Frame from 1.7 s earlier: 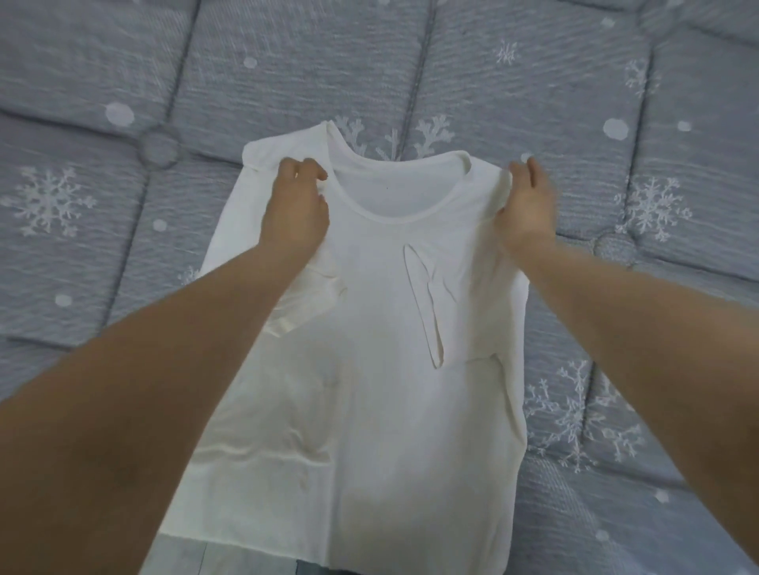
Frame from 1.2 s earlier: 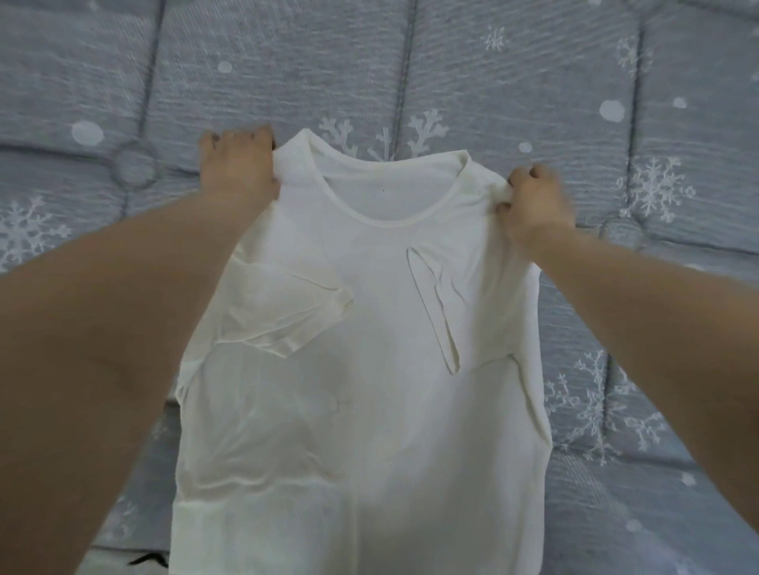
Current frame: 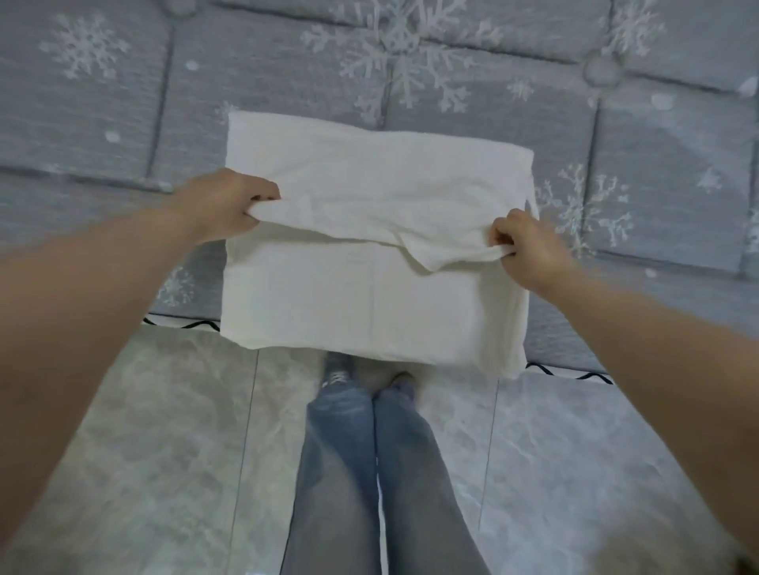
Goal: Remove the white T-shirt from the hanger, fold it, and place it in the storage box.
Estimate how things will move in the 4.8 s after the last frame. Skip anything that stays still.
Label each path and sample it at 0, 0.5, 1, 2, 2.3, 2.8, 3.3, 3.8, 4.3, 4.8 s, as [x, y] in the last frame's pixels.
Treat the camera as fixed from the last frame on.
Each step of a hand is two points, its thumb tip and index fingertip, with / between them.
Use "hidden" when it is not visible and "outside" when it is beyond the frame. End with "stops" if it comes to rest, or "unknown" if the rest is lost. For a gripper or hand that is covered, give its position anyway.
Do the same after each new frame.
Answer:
white T-shirt: [377, 237] [377, 261] [377, 255] [377, 266] [370, 257] [370, 257] [370, 257] [370, 257] [373, 258] [366, 249]
left hand: [246, 214]/[271, 212] [230, 316]/[240, 306] [288, 344]/[292, 336] [286, 384]/[292, 370] [334, 289]/[333, 282] [316, 193]/[306, 158] [392, 279]/[396, 236] [407, 341]/[431, 292] [517, 324]/[487, 317] [497, 355]/[487, 327]
right hand: [516, 252]/[499, 249] [522, 323]/[506, 319] [429, 359]/[425, 343] [436, 376]/[427, 373] [421, 312]/[414, 294] [395, 205]/[406, 173] [407, 263]/[425, 231] [449, 269]/[470, 239] [510, 222]/[510, 205] [517, 201]/[518, 189]

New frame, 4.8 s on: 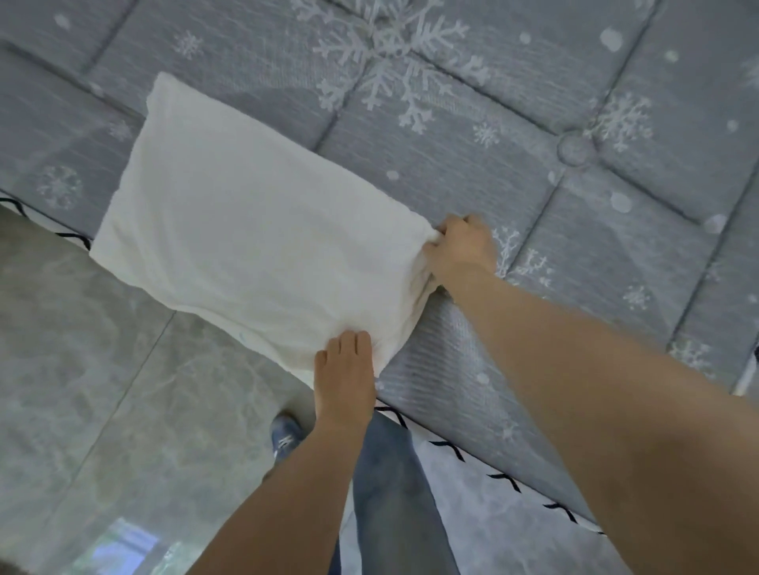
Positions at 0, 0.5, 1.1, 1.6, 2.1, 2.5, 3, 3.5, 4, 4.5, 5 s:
white T-shirt: [267, 228] [256, 229] [211, 222] [204, 209] [208, 213] [195, 206] [191, 204] [195, 206] [192, 206] [187, 201] [175, 197]
left hand: [361, 385]/[362, 353] [328, 361]/[342, 352] [188, 299]/[215, 281] [99, 247]/[127, 226] [109, 222]/[104, 236] [110, 252]/[93, 254] [162, 293]/[168, 294] [147, 299]/[158, 304] [92, 266]/[93, 273] [86, 255]/[62, 231] [180, 284]/[166, 270]
right hand: [435, 239]/[445, 230] [413, 204]/[416, 196] [291, 109]/[268, 127] [175, 81]/[178, 90] [169, 79]/[191, 98] [185, 149]/[194, 131] [218, 323]/[223, 325] [180, 311]/[200, 305] [161, 336]/[173, 337] [169, 307]/[200, 319] [245, 259]/[246, 275]

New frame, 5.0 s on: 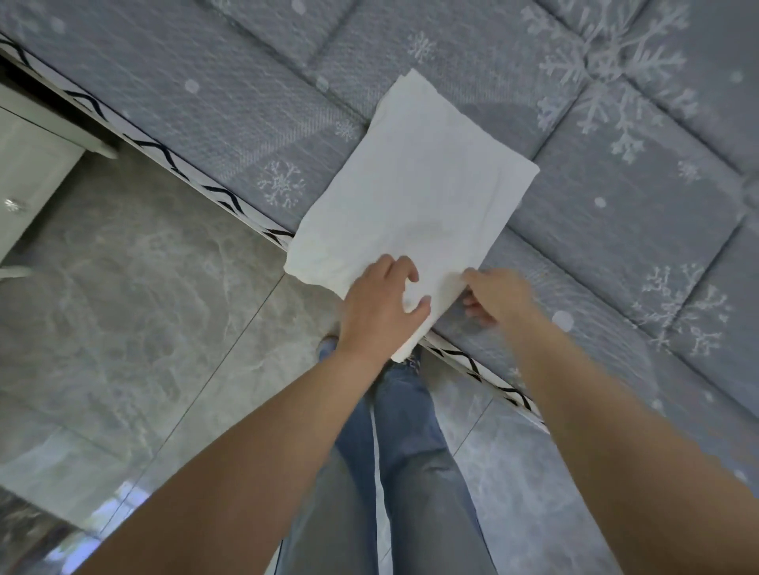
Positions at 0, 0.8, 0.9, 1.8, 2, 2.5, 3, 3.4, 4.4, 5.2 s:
white T-shirt: [413, 207] [408, 192] [401, 193] [371, 189] [374, 186] [373, 190] [368, 196] [364, 196] outside hidden
left hand: [427, 298]/[411, 282] [412, 319]/[412, 306] [401, 317]/[402, 303] [282, 251]/[279, 247] [305, 241]/[293, 201] [357, 263]/[327, 233] [281, 278]/[323, 265] [316, 253]/[312, 263] unknown
right hand: [466, 275]/[463, 290] [527, 165]/[535, 155] [531, 151]/[532, 119] [418, 73]/[427, 82] [415, 72]/[426, 75] [409, 74]/[425, 66] [402, 99]/[434, 98] [396, 123]/[418, 105] unknown

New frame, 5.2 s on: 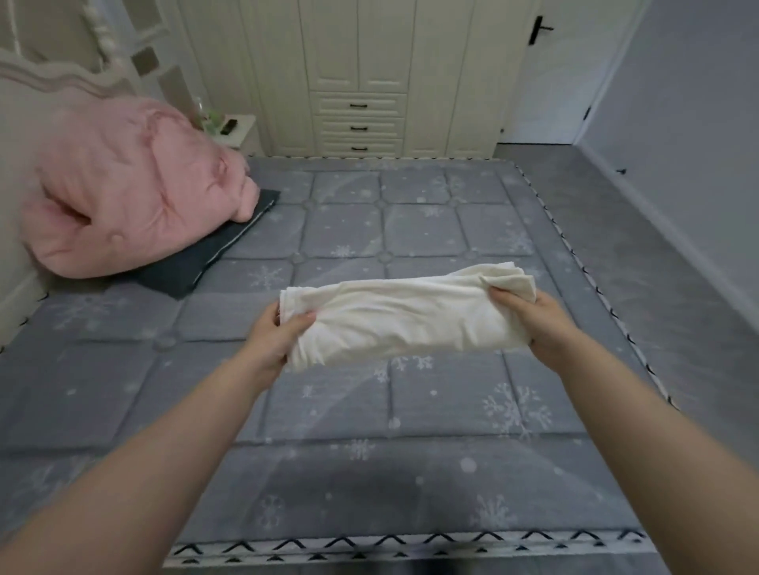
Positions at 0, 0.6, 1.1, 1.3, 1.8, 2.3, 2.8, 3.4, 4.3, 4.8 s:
white T-shirt: [407, 317] [699, 473] hidden hidden hidden hidden hidden hidden hidden outside
left hand: [315, 315]/[311, 303] [553, 383]/[551, 359] outside unknown
right hand: [488, 290]/[487, 287] outside unknown

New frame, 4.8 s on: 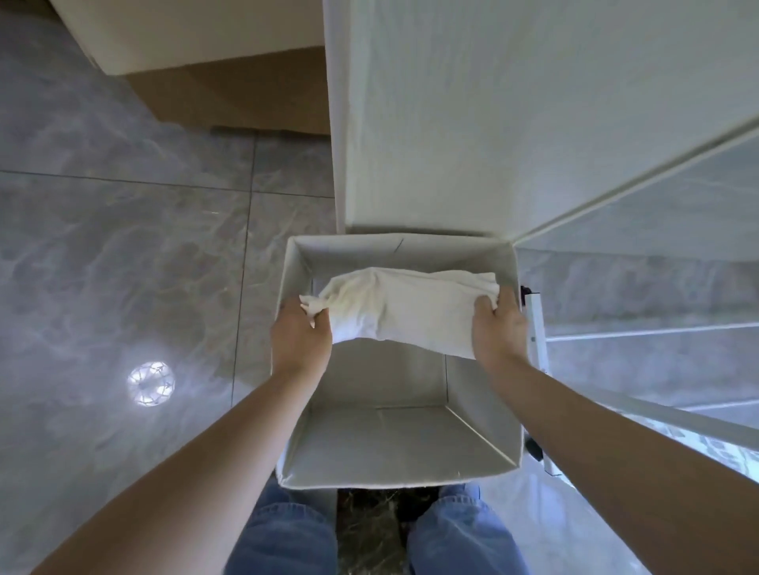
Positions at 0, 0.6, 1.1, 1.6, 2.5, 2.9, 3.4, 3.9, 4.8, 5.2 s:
white T-shirt: [403, 308] [381, 312] [371, 296] [373, 295] [376, 304] [375, 293] stops
left hand: [317, 310]/[306, 308] [322, 286]/[322, 282] [319, 286]/[316, 271] [329, 310]/[331, 325] [325, 291]/[337, 285] [313, 291]/[324, 282] [306, 288]/[305, 309] [319, 301]/[326, 293] [351, 303]/[337, 277] [353, 302]/[328, 273]
right hand: [491, 303]/[487, 301] [447, 294]/[454, 289] [408, 297]/[418, 274] [412, 318]/[412, 328] [431, 306]/[420, 298] [436, 292]/[427, 286] [434, 293]/[426, 302] [432, 303]/[432, 308] [384, 303]/[392, 276] [394, 301]/[417, 273]

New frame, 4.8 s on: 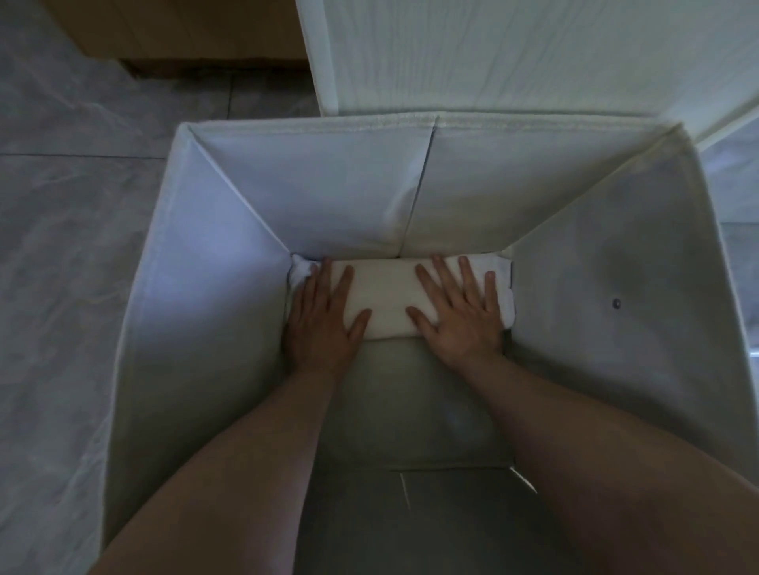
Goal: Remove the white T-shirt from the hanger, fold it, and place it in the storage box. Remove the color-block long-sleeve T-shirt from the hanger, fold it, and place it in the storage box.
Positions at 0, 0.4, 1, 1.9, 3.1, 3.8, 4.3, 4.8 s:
left hand: [362, 309]/[341, 270] [365, 307]/[327, 265] [338, 418]/[322, 354] unknown
right hand: [414, 307]/[424, 266] [429, 304]/[463, 260] [446, 378]/[455, 296] unknown

